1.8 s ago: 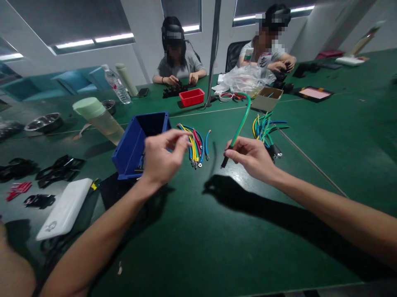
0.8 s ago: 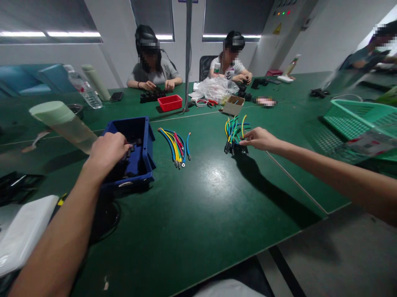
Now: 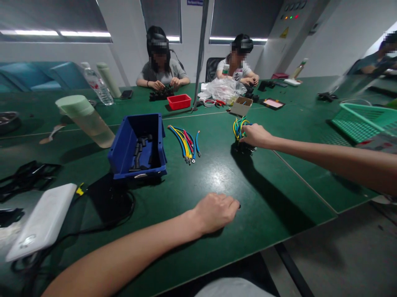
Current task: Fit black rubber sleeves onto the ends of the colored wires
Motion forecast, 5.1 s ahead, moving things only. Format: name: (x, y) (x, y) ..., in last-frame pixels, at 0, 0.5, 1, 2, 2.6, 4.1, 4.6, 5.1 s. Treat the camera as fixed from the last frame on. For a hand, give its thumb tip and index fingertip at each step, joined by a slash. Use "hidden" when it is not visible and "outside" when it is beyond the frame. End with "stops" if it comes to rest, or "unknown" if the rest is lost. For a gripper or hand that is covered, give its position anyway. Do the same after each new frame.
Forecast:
short blue wire with ring terminal: (197, 144) (197, 144) (197, 141) (202, 142) (233, 151) (239, 156) (232, 160) (221, 168)
black rubber sleeve: (239, 206) (239, 205) (229, 190) (197, 155) stops
left hand: (236, 209)/(232, 209) (237, 208)/(234, 208) (228, 194)/(227, 192) (198, 157)/(199, 155) stops
right hand: (241, 141)/(244, 135) (225, 137)/(232, 135) (197, 146)/(202, 148) (203, 149)/(207, 152) (221, 166)/(221, 165) (226, 156)/(229, 159) (229, 155)/(226, 163) (230, 153)/(225, 164)

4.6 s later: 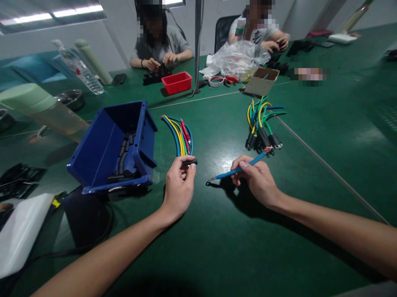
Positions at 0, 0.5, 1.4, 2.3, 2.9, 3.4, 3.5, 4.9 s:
short blue wire with ring terminal: (242, 168) (224, 180) (241, 193) (243, 170) (243, 167) (243, 168) stops
black rubber sleeve: (191, 163) (190, 162) (190, 162) (192, 163) (196, 166) (198, 167) (199, 167) (199, 171)
left hand: (195, 165)/(194, 160) (195, 165)/(194, 160) (195, 166)/(194, 160) (197, 165)/(196, 161) (201, 168)/(201, 164) (203, 170)/(204, 166) (203, 170)/(205, 166) (205, 172)/(207, 172)
right hand: (238, 162)/(233, 172) (240, 160)/(231, 174) (257, 159)/(247, 177) (277, 147)/(257, 164) (280, 148)/(258, 162) (280, 148)/(257, 163) (279, 148)/(257, 163) (270, 145)/(253, 159)

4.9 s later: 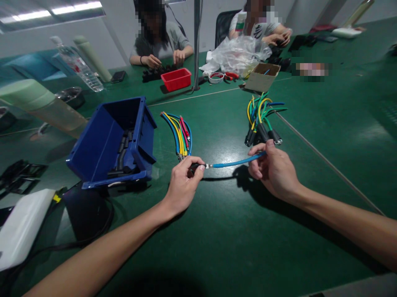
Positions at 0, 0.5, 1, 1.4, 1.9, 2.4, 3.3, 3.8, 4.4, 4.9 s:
short blue wire with ring terminal: (238, 163) (238, 162) (235, 163) (233, 163) (235, 163) (232, 165) stops
black rubber sleeve: (197, 167) (199, 167) (202, 169) (203, 168) (204, 170) (207, 171) stops
left hand: (203, 167)/(205, 167) (204, 168)/(205, 166) (209, 172)/(208, 168) (208, 171)/(209, 168) (210, 173)/(212, 168) (211, 175)/(214, 168) (212, 175)/(214, 169) (213, 176)/(213, 168) (211, 174)/(213, 166) (213, 176)/(215, 168)
right hand: (268, 139)/(251, 154) (268, 139)/(253, 154) (262, 140)/(248, 155) (256, 144)/(248, 150) (267, 144)/(248, 156) (259, 142)/(244, 156) (253, 147)/(244, 156) stops

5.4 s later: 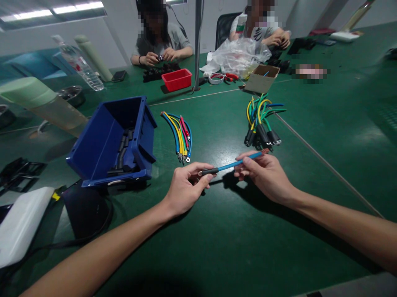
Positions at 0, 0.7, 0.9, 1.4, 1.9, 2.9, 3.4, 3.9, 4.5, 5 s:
short blue wire with ring terminal: (235, 164) (248, 176) (248, 176) (249, 178) (247, 173) (246, 171) (245, 170) (245, 170) (246, 169) (241, 164)
black rubber sleeve: (210, 172) (217, 178) (216, 179) (216, 182) (217, 176) (217, 177) (218, 177) (219, 177) (219, 177) (216, 173)
left hand: (215, 177)/(215, 170) (221, 180)/(223, 184) (220, 182)/(220, 185) (219, 185)/(215, 190) (217, 181)/(215, 172) (215, 180)/(217, 176) (213, 180)/(219, 175) (212, 180)/(219, 175) (214, 180)/(219, 175) (212, 176)/(215, 172)
right hand: (244, 159)/(239, 161) (234, 180)/(232, 179) (233, 181)/(232, 180) (234, 183)/(232, 180) (234, 176)/(232, 176) (236, 175)/(234, 175) (236, 173)/(234, 174) (234, 173)/(233, 174) (235, 173)/(235, 173) (243, 163)/(241, 160)

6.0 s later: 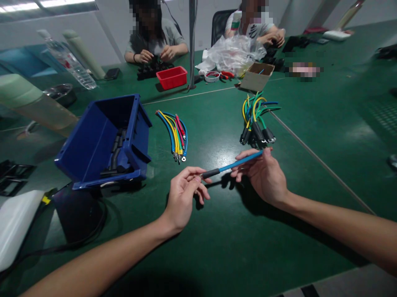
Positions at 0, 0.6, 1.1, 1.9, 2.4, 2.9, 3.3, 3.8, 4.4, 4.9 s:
short blue wire with ring terminal: (236, 164) (237, 165) (235, 165) (241, 156) (249, 159) (258, 151) (310, 127) (267, 96) hidden hidden
black rubber sleeve: (211, 173) (211, 174) (210, 173) (222, 164) (233, 170) (239, 166) (282, 141) hidden hidden hidden
left hand: (203, 175)/(205, 173) (203, 175)/(204, 172) (202, 173)/(204, 172) (79, 81)/(77, 88) (130, 140)/(132, 137) (134, 139)/(135, 137) (131, 137)/(132, 135) (134, 142)/(134, 139) (135, 139)/(131, 136) (135, 141)/(132, 136)
right hand: (264, 147)/(239, 159) (260, 148)/(239, 161) (252, 151)/(239, 159) (258, 142)/(251, 148) (258, 139)/(254, 147) (276, 133)/(266, 145) (329, 109)/(311, 129) (260, 95)/(272, 109) (237, 94)/(246, 103) (164, 137)/(174, 135)

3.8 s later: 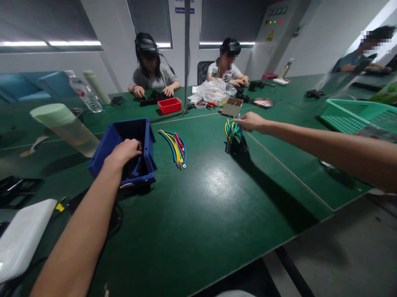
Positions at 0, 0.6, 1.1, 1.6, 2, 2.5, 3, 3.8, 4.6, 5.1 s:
long blue wire with ring terminal: (172, 146) (172, 146) (172, 143) (172, 139) (208, 148) (220, 141) (234, 149) (239, 150) stops
left hand: (142, 155)/(142, 152) (144, 152)/(139, 150) (144, 153)/(140, 150) (145, 149)/(140, 148) (139, 143)/(137, 143) (194, 171)/(195, 171) (196, 172)/(196, 173) (197, 171)/(199, 171) (201, 172)/(201, 170) (203, 173)/(202, 171)
right hand: (234, 120)/(242, 128) (220, 119)/(226, 124) (168, 150)/(175, 148) (171, 145)/(177, 148) (203, 153)/(207, 160) (209, 148)/(211, 152) (215, 155)/(220, 160) (219, 154)/(224, 161) stops

